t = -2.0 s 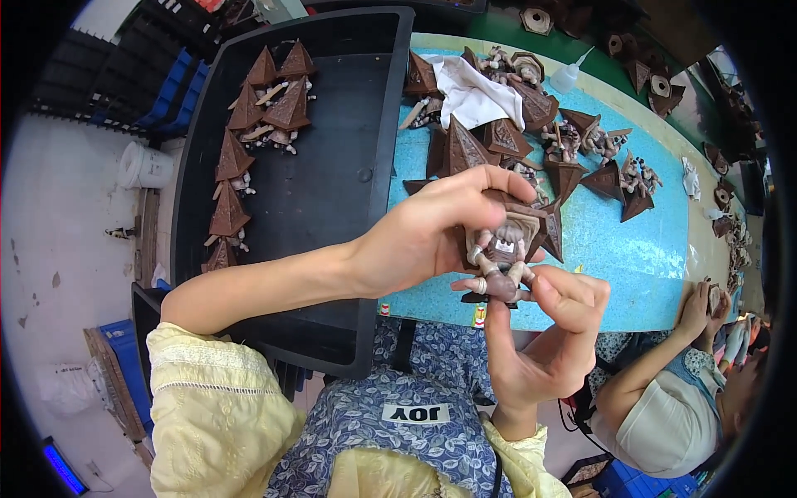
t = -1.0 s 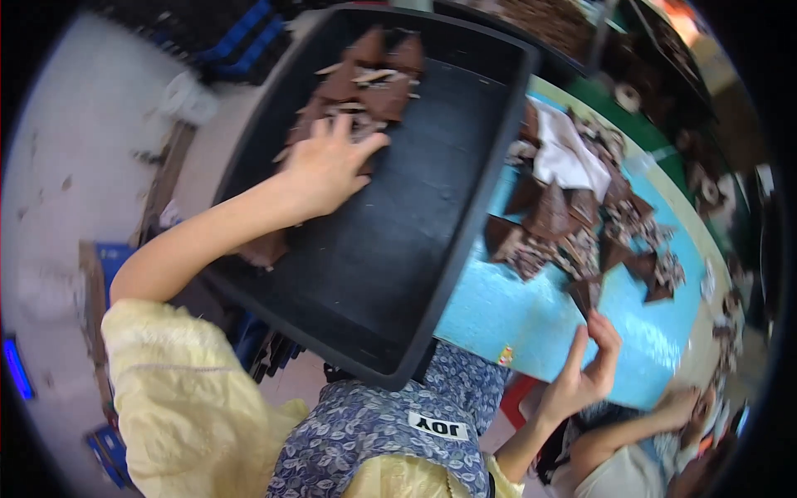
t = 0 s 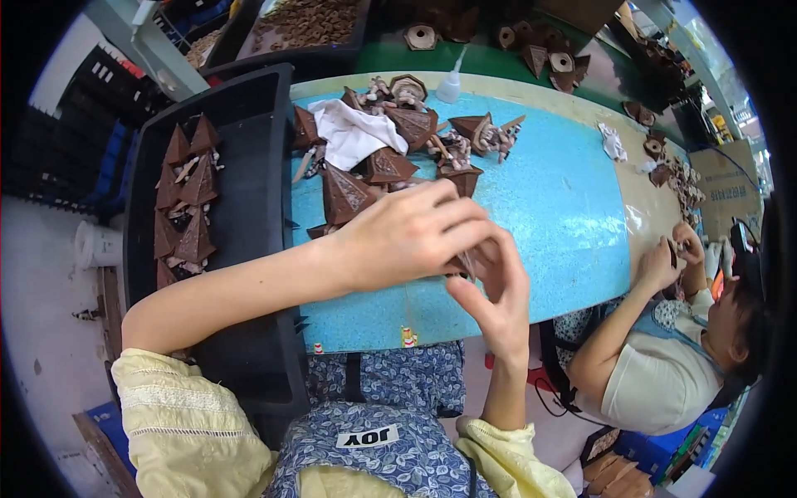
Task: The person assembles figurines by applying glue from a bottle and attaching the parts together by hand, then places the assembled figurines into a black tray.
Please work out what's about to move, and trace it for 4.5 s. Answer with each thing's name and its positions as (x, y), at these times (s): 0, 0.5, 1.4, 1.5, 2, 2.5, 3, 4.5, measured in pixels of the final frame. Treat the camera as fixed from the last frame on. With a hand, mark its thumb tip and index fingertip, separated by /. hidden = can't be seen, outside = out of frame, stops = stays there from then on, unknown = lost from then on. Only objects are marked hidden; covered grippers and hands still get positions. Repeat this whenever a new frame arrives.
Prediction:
brown pyramid-head figurine: (466, 261) (353, 228) (270, 269) (274, 272) (224, 269) (189, 276) (194, 296) (194, 296)
brown pyramid-head figurine: (487, 228) (487, 228) (487, 228) (487, 228) (487, 228) (487, 228) (513, 237) (396, 255)
left hand: (452, 256)/(490, 227) (332, 159)/(389, 187) (254, 222)/(315, 214) (268, 245)/(314, 221) (247, 268)/(253, 240) (221, 325)/(216, 280) (420, 292)/(439, 249) (361, 191)/(415, 215)
right hand: (453, 275)/(477, 229) (376, 269)/(401, 217) (327, 303)/(336, 288) (324, 308)/(337, 299) (345, 310)/(370, 284) (500, 259)/(525, 237) (496, 261)/(531, 227) (419, 279)/(407, 260)

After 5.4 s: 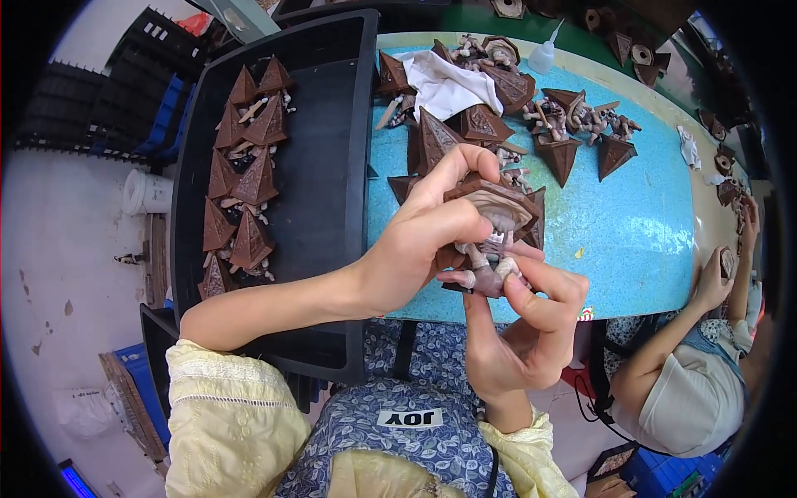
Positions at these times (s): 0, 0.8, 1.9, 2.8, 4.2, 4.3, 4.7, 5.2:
brown pyramid-head figurine: (491, 234) (259, 271) (258, 274) (257, 298) (257, 298) (257, 298) hidden hidden
brown pyramid-head figurine: hidden hidden hidden hidden (657, 183) (657, 183) (644, 188) (612, 131)
left hand: (481, 222)/(495, 182) (283, 316)/(278, 280) (257, 315)/(274, 289) (278, 214)/(244, 205) unknown
right hand: (464, 282)/(506, 278) (522, 263)/(525, 255) (527, 265)/(529, 264) (523, 261)/(524, 255) (632, 249)/(632, 242) (648, 251)/(647, 246) (630, 192)/(654, 179) (649, 173)/(672, 167)

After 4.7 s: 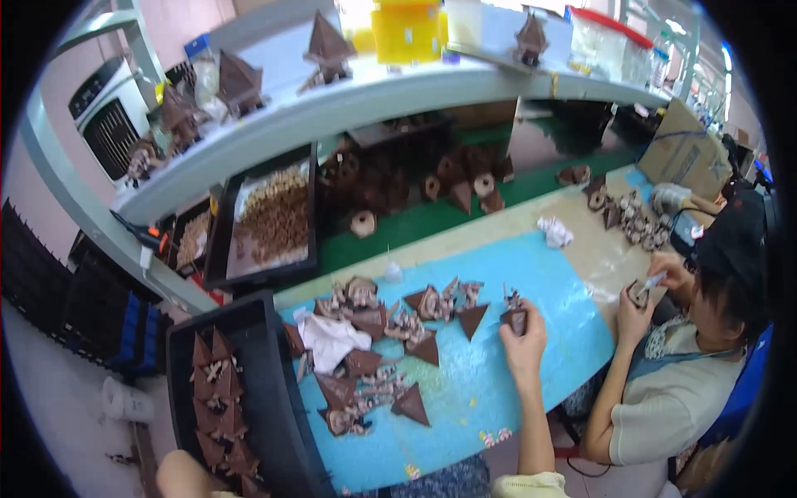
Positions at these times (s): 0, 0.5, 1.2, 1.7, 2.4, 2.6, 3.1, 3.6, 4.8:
brown pyramid-head figurine: (514, 317) (422, 351) (352, 378) (350, 398) (361, 419) (361, 426) (329, 411) (321, 426) hidden
small white glue bottle: (392, 271) (392, 271) (392, 271) (392, 271) (392, 271) (392, 271) (392, 271) (413, 284) (450, 469)
left hand: (267, 423)/(245, 359) (430, 359)/(430, 329) (325, 351)/(368, 350) (329, 364)/(381, 358) (362, 414)/(375, 385) (366, 415)/(378, 392) (317, 398)/(334, 382) (332, 413)/(355, 398) unknown
right hand: (508, 325)/(525, 300) (495, 324)/(520, 298) (433, 378)/(460, 339) (361, 414)/(374, 400) (355, 441)/(387, 422) (351, 452)/(386, 432) (428, 324)/(445, 313) (408, 288)/(407, 272) (453, 482)/(484, 438)

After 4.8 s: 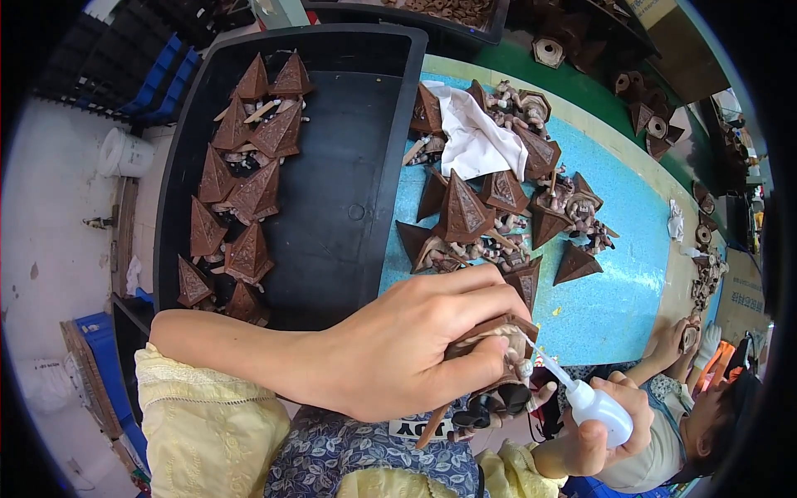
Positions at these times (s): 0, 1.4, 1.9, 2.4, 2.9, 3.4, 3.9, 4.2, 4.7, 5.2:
brown pyramid-head figurine: hidden (497, 330) (510, 314) (511, 341) (507, 327) (490, 323) (479, 313) stops
small white glue bottle: (598, 411) (633, 164) (604, 140) (598, 132) stops
right hand: (590, 428)/(606, 380) (628, 164)/(633, 148) (597, 146)/(612, 135) (529, 323)/(534, 272) (519, 306)/(522, 272) (509, 304)/(513, 281) (509, 295)/(501, 273) stops

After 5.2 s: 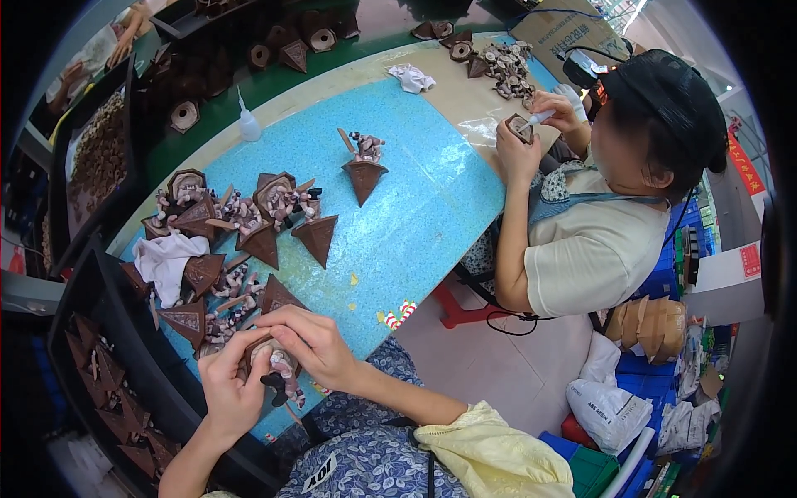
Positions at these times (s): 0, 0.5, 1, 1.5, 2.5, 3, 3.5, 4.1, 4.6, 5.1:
brown pyramid-head figurine: (275, 365) (272, 362) (296, 350) (295, 349) (330, 394) (328, 383) (329, 372) (327, 377) (316, 353) (100, 306)
brown pyramid-head figurine: (364, 172) (364, 172) (376, 163) (279, 242) (295, 263) stops
left hand: (264, 348)/(266, 332) (263, 347)/(265, 333) (275, 339)/(277, 318) (263, 345)/(262, 320) (302, 383)/(297, 366) (295, 371)/(293, 344) (292, 372)/(283, 339) (291, 369)/(283, 348) (243, 346)/(267, 322) (84, 295)/(104, 310)

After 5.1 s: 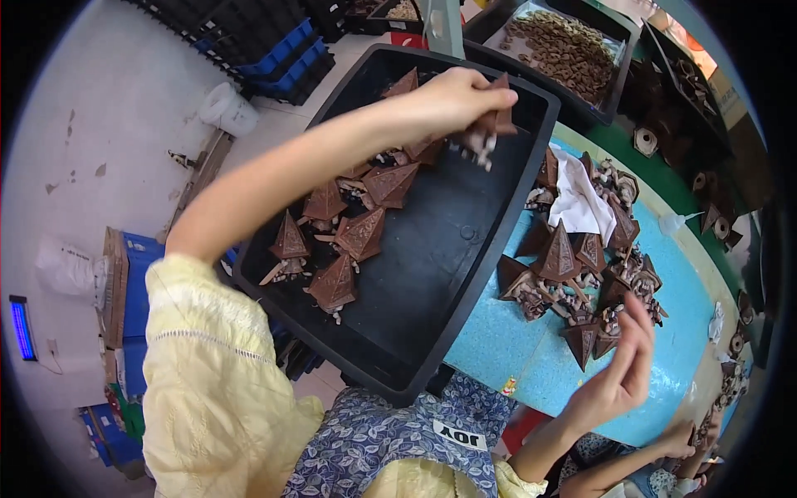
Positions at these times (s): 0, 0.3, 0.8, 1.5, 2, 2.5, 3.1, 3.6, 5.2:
brown pyramid-head figurine: hidden (674, 340) (674, 340) (603, 301) (584, 299) (558, 294) (449, 140) (452, 165) (452, 165)
brown pyramid-head figurine: (557, 256) (557, 256) (557, 256) (557, 256) (557, 256) (557, 256) (557, 256) (557, 256) (576, 242)
small white glue bottle: (671, 223) (671, 223) (671, 223) (671, 223) (671, 223) (671, 223) (671, 223) (650, 163) (596, 132)
white cloth: (578, 202) (578, 202) (578, 202) (578, 202) (578, 202) (578, 202) (578, 202) (594, 214) (568, 149)
left hand: (516, 104)/(496, 127) (494, 116)/(477, 111) (557, 126)/(563, 114) (624, 287)/(619, 291) (597, 254)/(610, 256) (561, 296)/(578, 268) (460, 198)/(470, 153) (593, 209)/(595, 172) (603, 227)/(592, 225)
right hand: (625, 333)/(619, 316) (610, 354)/(604, 345) (657, 346)/(681, 341) (580, 351)/(610, 332) (561, 340)/(580, 322) (528, 336)/(561, 340) (615, 319)/(630, 313) (641, 169)/(644, 159) (576, 288)/(566, 269)

